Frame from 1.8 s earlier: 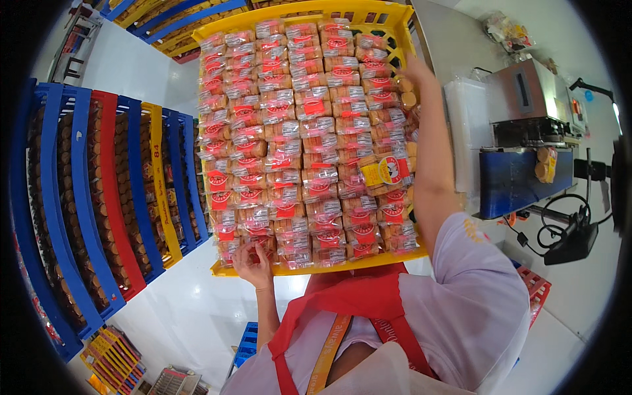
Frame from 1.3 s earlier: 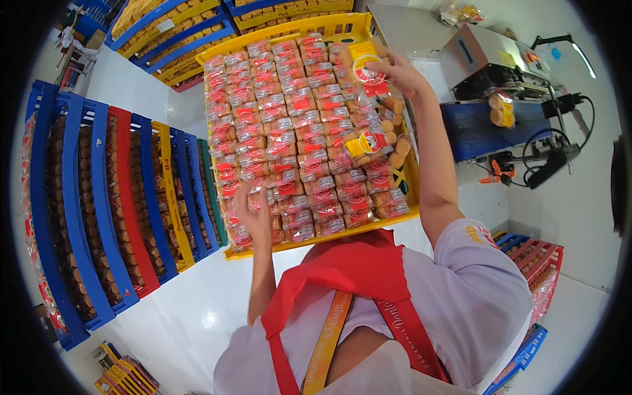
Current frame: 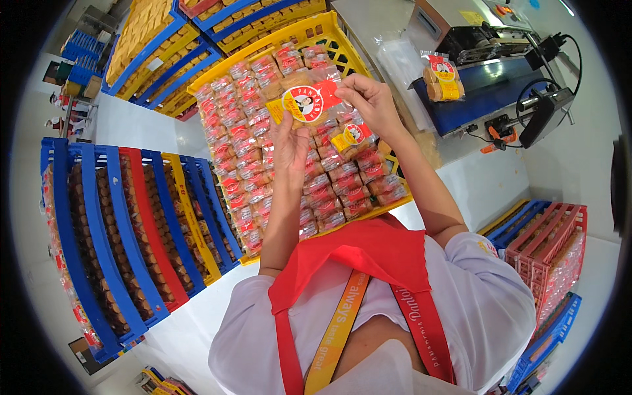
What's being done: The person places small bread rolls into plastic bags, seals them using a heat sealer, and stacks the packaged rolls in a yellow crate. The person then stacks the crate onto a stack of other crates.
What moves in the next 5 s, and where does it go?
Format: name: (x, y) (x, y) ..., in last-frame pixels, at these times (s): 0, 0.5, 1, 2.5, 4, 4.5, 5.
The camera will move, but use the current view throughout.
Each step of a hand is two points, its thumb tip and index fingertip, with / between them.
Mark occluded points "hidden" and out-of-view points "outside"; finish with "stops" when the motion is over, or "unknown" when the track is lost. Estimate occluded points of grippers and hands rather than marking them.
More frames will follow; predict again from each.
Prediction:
clear bag of rolls with red and yellow label: (306, 101) (313, 31) (311, 46) stops
clear bag of rolls with red and yellow label: (352, 136) (352, 136) (352, 136) (352, 136) (341, 147) (309, 140) (294, 143)
clear bag of rolls with red and yellow label: (367, 105) (367, 105) (367, 105) (367, 105) (367, 105) (343, 130) (335, 177)
left hand: (285, 110)/(282, 98) (277, 147)/(256, 137) (279, 155)/(260, 147) (279, 153)/(260, 144) (344, 162)/(328, 127) (307, 151)/(297, 141) (290, 140)/(279, 136)
right hand: (337, 95)/(337, 95) (307, 25)/(305, 22) (299, 42)/(306, 38) (326, 35)/(332, 28) (338, 150)/(335, 129) (343, 148)/(351, 119) (378, 131)/(396, 120)

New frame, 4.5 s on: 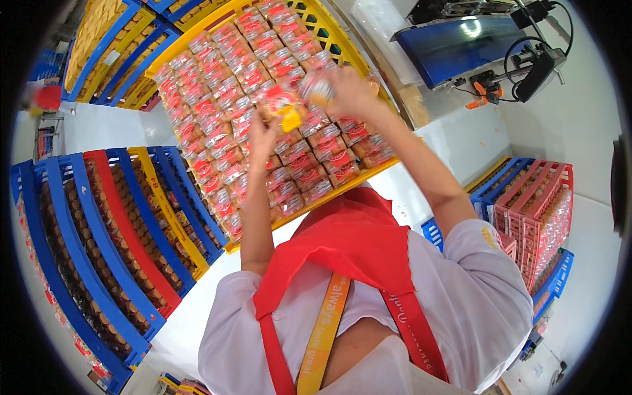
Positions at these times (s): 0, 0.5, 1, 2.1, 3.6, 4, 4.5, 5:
clear bag of rolls with red and yellow label: (281, 106) (266, 111) (300, 79) (360, 87) hidden hidden hidden hidden
clear bag of rolls with red and yellow label: (321, 89) (316, 143) (316, 143) (316, 143) hidden hidden hidden hidden
clear bag of rolls with red and yellow label: (368, 95) (368, 95) (381, 133) (375, 140) (390, 138) (390, 138) hidden hidden
left hand: (280, 117)/(268, 109) (261, 108)/(247, 106) (291, 80)/(277, 74) (345, 83)/(350, 83) (293, 147)/(279, 126) (236, 217)/(233, 215) (270, 209)/(261, 209) (355, 305)/(353, 303)
right hand: (321, 109)/(328, 78) (358, 89)/(376, 78) (385, 144)/(386, 136) (351, 132)/(358, 114) (351, 66)/(340, 44) (377, 169)/(376, 155) (356, 170)/(351, 150) (307, 185)/(296, 167)

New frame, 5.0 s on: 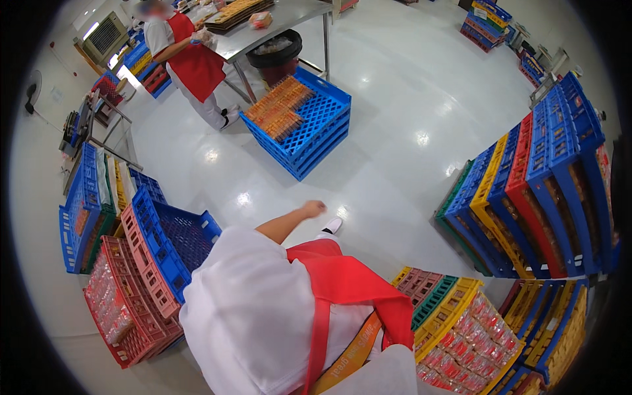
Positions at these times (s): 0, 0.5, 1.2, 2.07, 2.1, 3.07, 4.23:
left hand: (323, 212)/(323, 210) (308, 201)/(304, 204) (429, 227)/(428, 227) (494, 277)/(493, 274) (497, 284)/(497, 281) (483, 382)/(481, 382) outside
right hand: (426, 336)/(436, 343) (403, 365)/(411, 375) (398, 353)/(402, 371) (404, 248)/(394, 245) (406, 247)/(396, 245) (467, 270)/(464, 266) (525, 287)/(535, 266)

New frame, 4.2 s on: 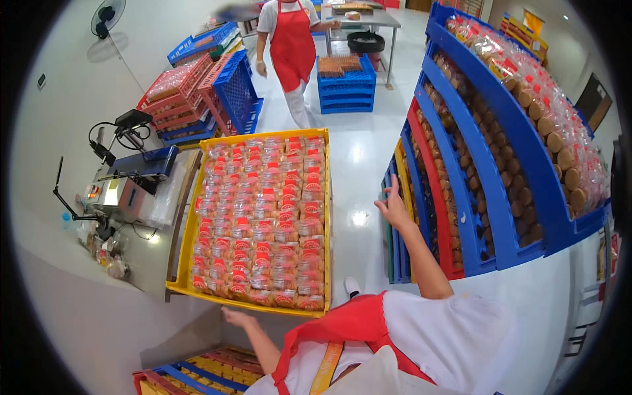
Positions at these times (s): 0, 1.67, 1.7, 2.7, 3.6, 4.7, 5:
blue crate of packaged rolls: (528, 118) (569, 170) (567, 176) (571, 172) (564, 163) (522, 122) (522, 122)
left hand: (218, 309)/(223, 306) (594, 205)/(585, 201) (593, 208)/(583, 204) (602, 184)/(596, 166) (575, 207)/(572, 194) (161, 299)/(164, 295) (160, 300)/(163, 297)
right hand: (377, 204)/(397, 176) (616, 177)/(609, 183) (616, 178)/(608, 184) unknown

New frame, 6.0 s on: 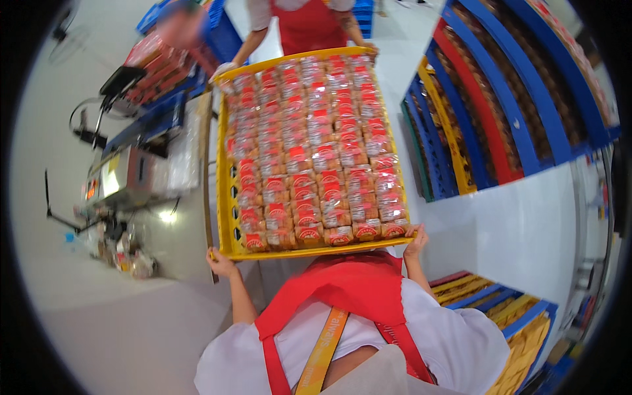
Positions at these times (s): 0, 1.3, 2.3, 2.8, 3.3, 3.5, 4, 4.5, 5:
yellow crate of packaged rolls: (308, 153) (316, 146) outside (534, 1) (562, 30) (563, 45) (558, 42) (558, 50) (556, 51)
left hand: (214, 248)/(211, 248) (199, 251)/(209, 257) unknown

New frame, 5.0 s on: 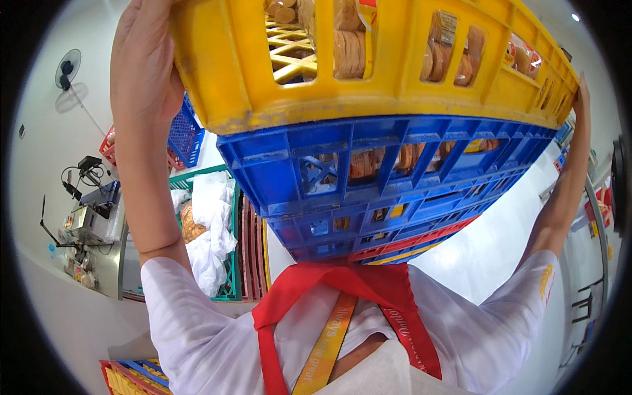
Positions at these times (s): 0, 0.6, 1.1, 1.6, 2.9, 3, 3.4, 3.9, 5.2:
yellow crate of packaged rolls: (395, 59) (427, 82) (530, 62) (530, 62) (530, 62) (530, 62) (508, 53) (523, 39) (502, 38)
blue crate of packaged rolls: (380, 158) (380, 158) (380, 158) (380, 158) (380, 158) (380, 158) (380, 98) (391, 106) (409, 73)
tall stack of multicolored bread crates: (375, 232) (375, 232) (295, 190) (301, 184) (323, 180) (326, 167) (317, 143) (324, 142) (343, 101)
left hand: outside (220, 20)/outside (321, 244)/(300, 193) (334, 235)/(319, 203) (257, 34)/(253, 34) (270, 42)/(268, 43) (289, 75)/(295, 76) (287, 71)/(296, 73) (363, 48)/(368, 54)
right hand: (577, 68)/(563, 66) (586, 109)/(587, 97) (477, 191)/(502, 184) (479, 192)/(500, 178) (412, 215)/(448, 232) (411, 220)/(441, 238) (423, 276)/(444, 297) (428, 292)/(442, 305) (331, 143)/(340, 161)

